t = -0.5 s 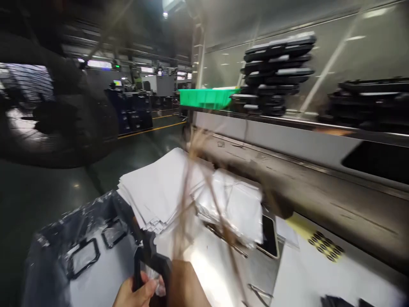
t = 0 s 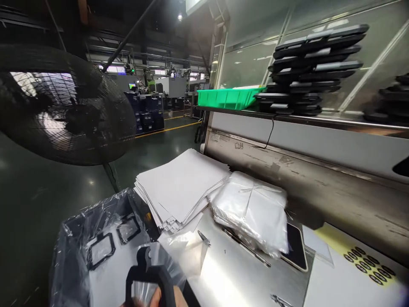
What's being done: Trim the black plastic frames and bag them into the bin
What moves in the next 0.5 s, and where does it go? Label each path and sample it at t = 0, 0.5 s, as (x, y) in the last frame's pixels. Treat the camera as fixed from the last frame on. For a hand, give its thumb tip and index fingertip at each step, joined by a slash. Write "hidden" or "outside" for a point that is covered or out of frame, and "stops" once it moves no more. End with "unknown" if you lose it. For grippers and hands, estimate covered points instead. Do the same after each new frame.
black plastic frame: (129, 293) outside
clear plastic bag: (163, 271) (132, 250)
right hand: (146, 305)/outside (142, 231)/(140, 240)

